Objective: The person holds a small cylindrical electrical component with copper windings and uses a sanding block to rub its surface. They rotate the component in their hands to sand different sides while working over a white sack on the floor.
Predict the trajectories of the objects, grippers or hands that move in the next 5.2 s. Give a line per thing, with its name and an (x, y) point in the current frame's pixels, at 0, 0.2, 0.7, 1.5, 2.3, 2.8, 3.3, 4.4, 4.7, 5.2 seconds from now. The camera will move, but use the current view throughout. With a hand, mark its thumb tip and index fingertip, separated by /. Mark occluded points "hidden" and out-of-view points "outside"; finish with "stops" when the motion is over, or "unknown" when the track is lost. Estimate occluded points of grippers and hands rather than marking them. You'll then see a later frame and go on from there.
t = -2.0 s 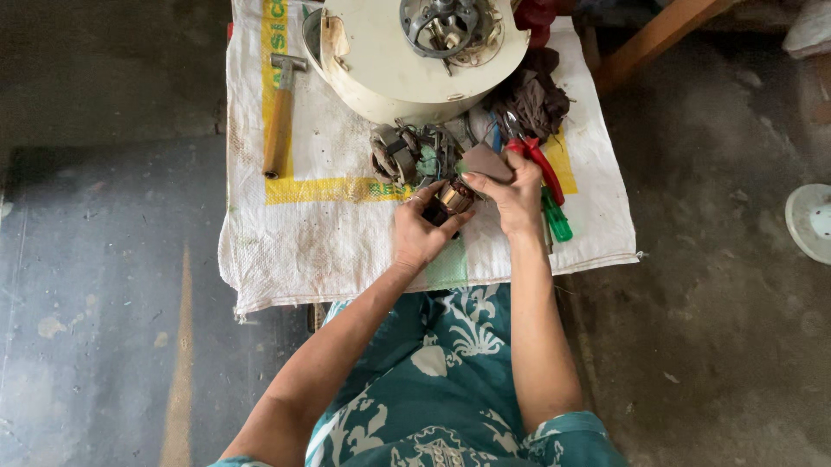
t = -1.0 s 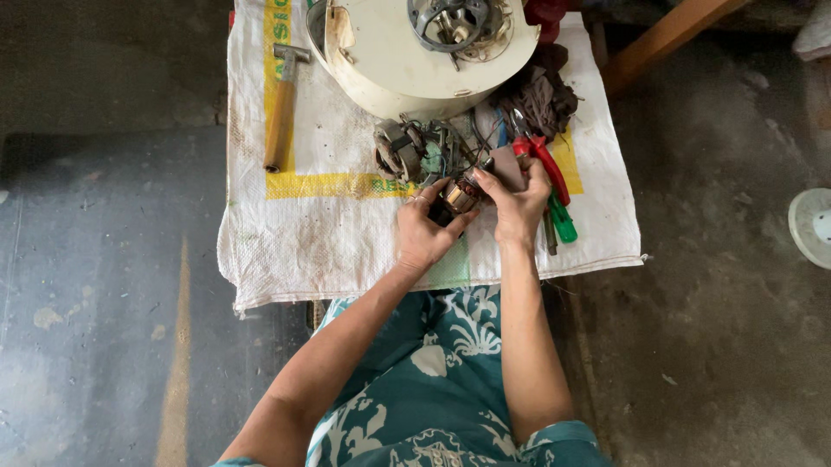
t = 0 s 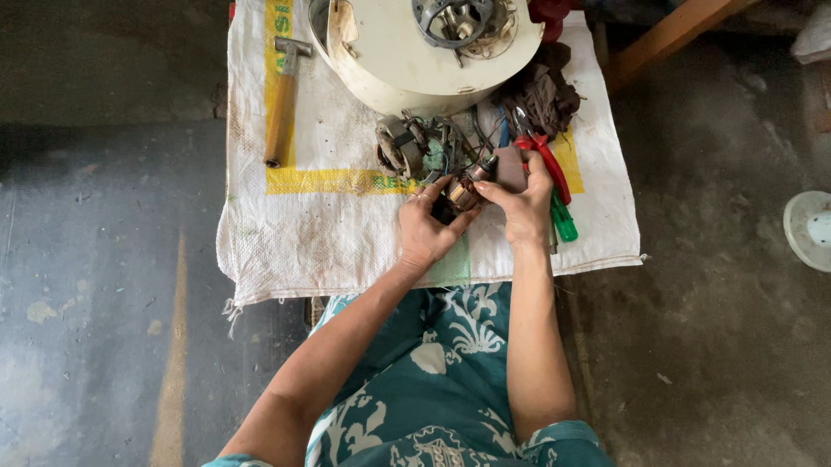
brown sanding block: (510, 167) (510, 166) (510, 166) (531, 165) (499, 170) (509, 161) (503, 161) (496, 161) stops
right hand: (479, 183)/(505, 154) (482, 173)/(503, 153) (480, 177)/(507, 146) (519, 160)/(534, 144) (483, 165)/(501, 144) (502, 164)/(526, 140) (483, 164)/(508, 151) (470, 166)/(502, 150) stops

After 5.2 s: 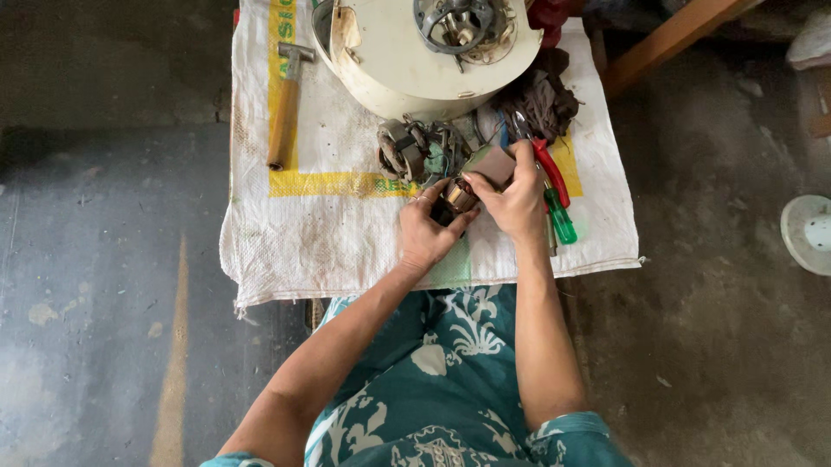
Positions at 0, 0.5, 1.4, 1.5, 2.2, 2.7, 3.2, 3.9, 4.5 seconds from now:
brown sanding block: (491, 166) (487, 166) (493, 171) (486, 167) (482, 166) (490, 169) (520, 170) (490, 165) (485, 164)
right hand: (467, 173)/(499, 157) (463, 172)/(497, 157) (468, 179)/(500, 159) (463, 175)/(500, 156) (459, 173)/(496, 155) (467, 179)/(495, 164) (519, 166)/(515, 161) (464, 166)/(499, 154) (460, 167)/(494, 150)

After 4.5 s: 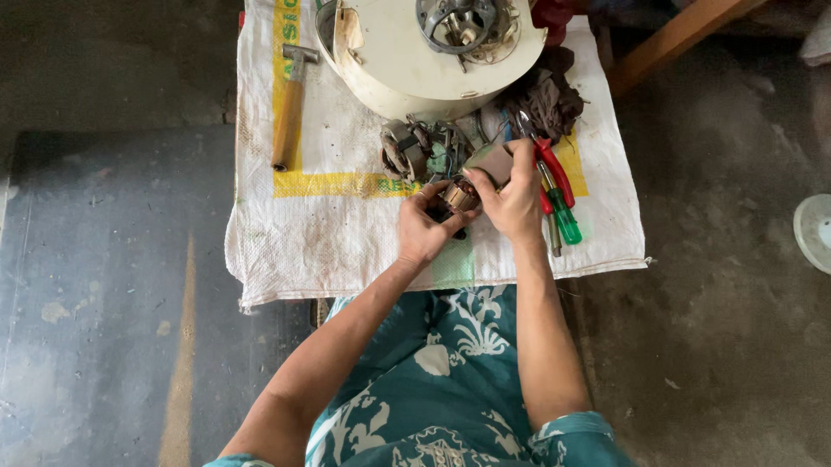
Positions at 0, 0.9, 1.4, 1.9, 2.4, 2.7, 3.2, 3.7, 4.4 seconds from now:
brown sanding block: (491, 163) (495, 166) (494, 161) (535, 171) (523, 165) (501, 164) (487, 162) stops
right hand: (465, 167)/(500, 150) (470, 172)/(508, 151) (468, 167)/(501, 150) (546, 159)/(542, 156) (510, 169)/(529, 152) (485, 172)/(505, 150) (465, 174)/(488, 153) (456, 174)/(488, 151) (462, 177)/(492, 156)

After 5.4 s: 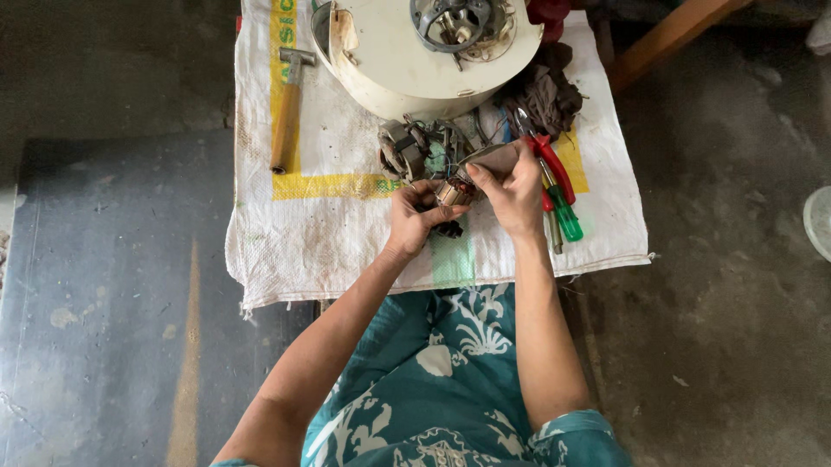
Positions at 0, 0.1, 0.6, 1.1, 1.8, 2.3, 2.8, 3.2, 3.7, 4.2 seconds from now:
brown sanding block: (492, 161) (490, 160) (483, 160) (478, 161) (485, 166) (479, 163) (513, 168) (506, 160) (485, 159) (489, 156)
left hand: (456, 212)/(454, 186) (456, 211)/(454, 186) (455, 211)/(455, 190) (453, 213)/(453, 190) (451, 210)/(451, 190) (449, 211)/(449, 191) (438, 208)/(442, 192) (439, 205)/(442, 192) (441, 207)/(444, 192) (461, 214)/(462, 200)
right hand: (471, 168)/(489, 156) (465, 168)/(484, 156) (461, 176)/(485, 157) (457, 173)/(485, 155) (459, 176)/(486, 158) (455, 175)/(487, 159) (500, 173)/(506, 167) (489, 167)/(500, 162) (459, 166)/(483, 155) (463, 165)/(493, 149)

